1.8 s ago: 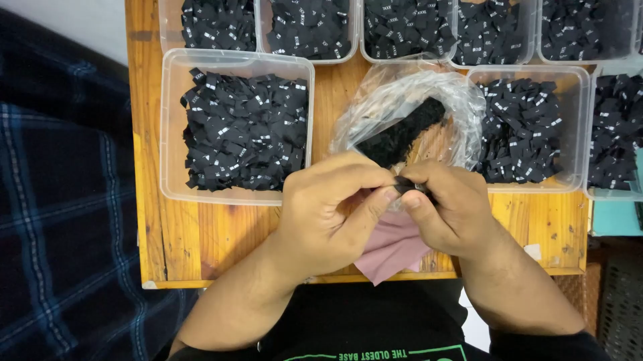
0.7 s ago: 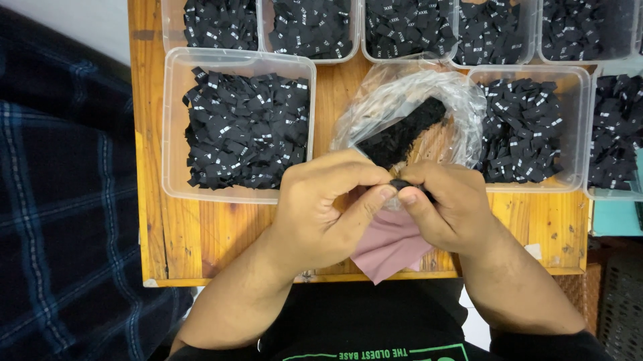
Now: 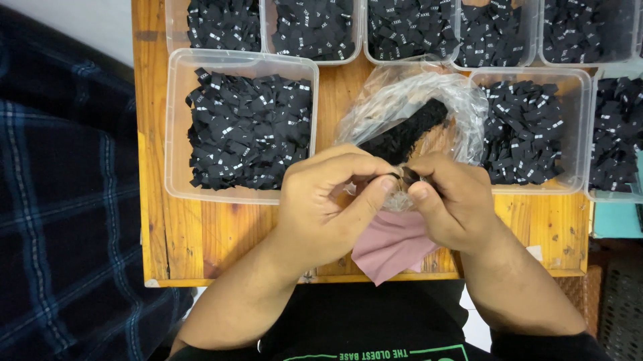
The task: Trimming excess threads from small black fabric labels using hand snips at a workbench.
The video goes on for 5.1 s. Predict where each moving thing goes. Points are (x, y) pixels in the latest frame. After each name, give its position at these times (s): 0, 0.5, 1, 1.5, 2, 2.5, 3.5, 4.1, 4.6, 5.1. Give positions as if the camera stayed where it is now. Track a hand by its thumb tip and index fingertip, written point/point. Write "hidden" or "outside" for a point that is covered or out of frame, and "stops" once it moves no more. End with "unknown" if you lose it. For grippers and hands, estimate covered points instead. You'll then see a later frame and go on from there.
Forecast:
black thread snips: (419, 179) (417, 182) (416, 183) (432, 182) (440, 184) (436, 186) (441, 178) (449, 174) (423, 182) (413, 181)
left hand: (391, 177)/(397, 177) (391, 180)/(396, 182) (394, 180)/(397, 174) (390, 178)/(396, 158) (394, 183)/(394, 171) (403, 190)/(406, 167) (399, 185)/(393, 176) (404, 191)/(409, 165) (380, 172)/(385, 176) (380, 170)/(384, 169)
right hand: (418, 187)/(405, 179) (411, 191)/(401, 179) (412, 190)/(401, 180) (410, 199)/(410, 176) (410, 187)/(414, 175) (404, 184)/(409, 188) (412, 175)/(412, 177) (421, 176)/(419, 181) (427, 190)/(400, 173) (406, 189)/(398, 180)

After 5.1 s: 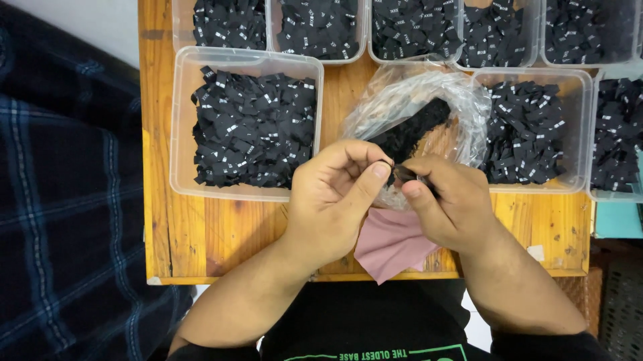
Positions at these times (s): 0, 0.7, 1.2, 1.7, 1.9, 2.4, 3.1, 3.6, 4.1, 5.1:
black thread snips: (417, 178) (417, 178) (417, 177) (416, 177) (416, 178) (445, 180) (581, 131) (586, 128) (564, 135) (472, 178)
small black fabric label: (390, 164) (391, 166) (393, 167) (393, 167) (394, 168) (400, 176) hidden hidden hidden hidden
left hand: (385, 166)/(389, 166) (386, 169)/(390, 169) (388, 169)/(392, 169) (389, 170)/(392, 170) (389, 170)/(393, 170) (404, 180)/(412, 155) (366, 172)/(360, 187) (233, 112)/(250, 106) (259, 144)/(274, 118) (338, 156)/(343, 151)
right hand: (410, 186)/(401, 178) (409, 184)/(401, 176) (410, 186)/(401, 179) (411, 184)/(400, 177) (412, 181)/(402, 178) (415, 174)/(419, 170) (550, 110)/(547, 123) (551, 106)/(586, 69) (536, 119)/(558, 82) (442, 165)/(445, 139)

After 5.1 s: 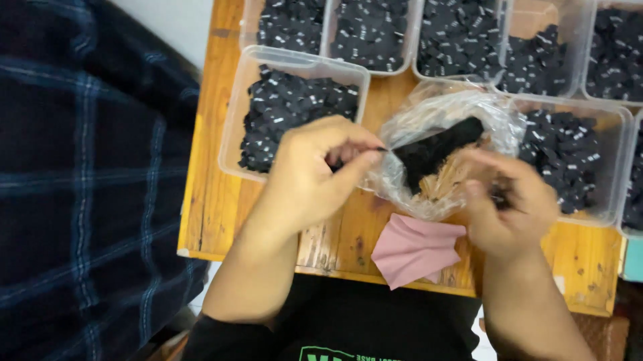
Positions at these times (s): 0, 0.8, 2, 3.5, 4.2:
black thread snips: (500, 195) (484, 191) (498, 183) (471, 184) (469, 185)
small black fabric label: (380, 149) (452, 183) (462, 181) (456, 166) (460, 168)
left hand: (376, 154)/(382, 150) (447, 189)/(453, 188) (454, 184)/(459, 182) (452, 170)/(456, 168) (455, 172)/(457, 173)
right hand: (472, 178)/(477, 155) (456, 181)/(459, 185) (472, 189)/(465, 180) (466, 187)/(453, 185) (467, 188)/(455, 188)

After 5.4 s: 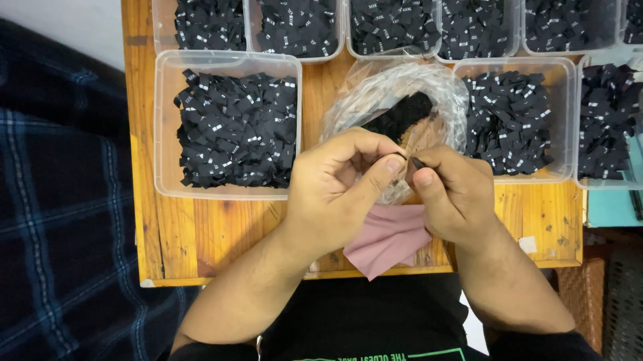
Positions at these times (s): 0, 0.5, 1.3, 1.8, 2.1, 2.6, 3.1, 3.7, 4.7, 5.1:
black thread snips: (422, 165) (443, 172) (449, 164) (447, 163) (453, 162) (453, 159) (418, 162) (422, 165) stops
small black fabric label: (401, 155) (400, 161) (396, 162) (405, 161) (406, 165) (413, 166) (387, 151) (387, 158) stops
left hand: (395, 159)/(399, 157) (398, 163)/(401, 147) (400, 164)/(401, 154) (403, 166)/(409, 152) (406, 170)/(413, 162) (407, 172)/(413, 162) (383, 154)/(390, 154) (393, 161)/(399, 165) stops
right hand: (423, 171)/(413, 176) (413, 175)/(415, 161) (417, 165)/(419, 159) (413, 161)/(417, 163) (420, 172)/(420, 169) (420, 170)/(419, 170) (418, 172)/(408, 168) (414, 175)/(411, 163) stops

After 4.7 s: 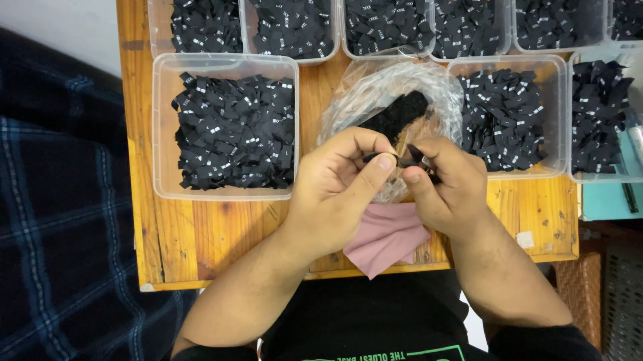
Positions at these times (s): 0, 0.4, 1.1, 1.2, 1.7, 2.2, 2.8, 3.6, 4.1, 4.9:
black thread snips: (424, 164) (423, 165) (421, 166) (420, 166) (418, 164) (418, 154) (412, 156) (404, 156) stops
left hand: (389, 158)/(393, 160) (392, 159)/(396, 161) (395, 163)/(399, 163) (395, 162)/(399, 164) (394, 160)/(398, 158) (384, 150)/(391, 126) (380, 151)/(376, 123) (383, 148)/(379, 108) (389, 151)/(383, 113) (387, 153)/(374, 107)

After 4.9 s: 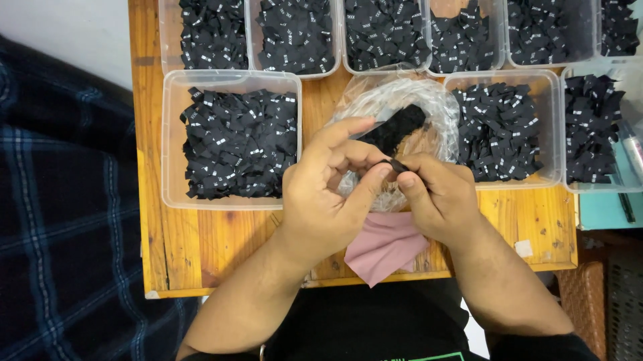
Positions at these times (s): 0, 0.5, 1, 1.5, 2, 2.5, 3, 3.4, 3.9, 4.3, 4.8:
black thread snips: (402, 168) (412, 165) (430, 175) (499, 152) (540, 153) (454, 163) (408, 182) (408, 187) (403, 179) (406, 182) (421, 173)
small black fabric label: (386, 161) (386, 160) (397, 183) (451, 160) hidden hidden hidden hidden hidden hidden hidden
small black fabric label: hidden hidden hidden hidden hidden hidden hidden (237, 136) (351, 175) (365, 175) (377, 157)
left hand: (384, 165)/(371, 123) (383, 164)/(371, 126) (408, 188)/(397, 146) (295, 131)/(297, 107) (238, 141)/(238, 107) (232, 153)/(251, 130) (249, 157)/(266, 161) (241, 135)/(253, 126) (341, 172)/(335, 167) (352, 175)/(339, 155) (371, 170)/(363, 149)
right hand: (405, 176)/(397, 174) (417, 174)/(400, 172) (407, 178)/(404, 182) (472, 159)/(465, 165) (527, 136)/(528, 134) (430, 138)/(430, 98) (386, 165)/(385, 133) (386, 172)/(380, 145) (373, 184)/(369, 164) (373, 181)/(376, 181) (390, 173)/(384, 173)

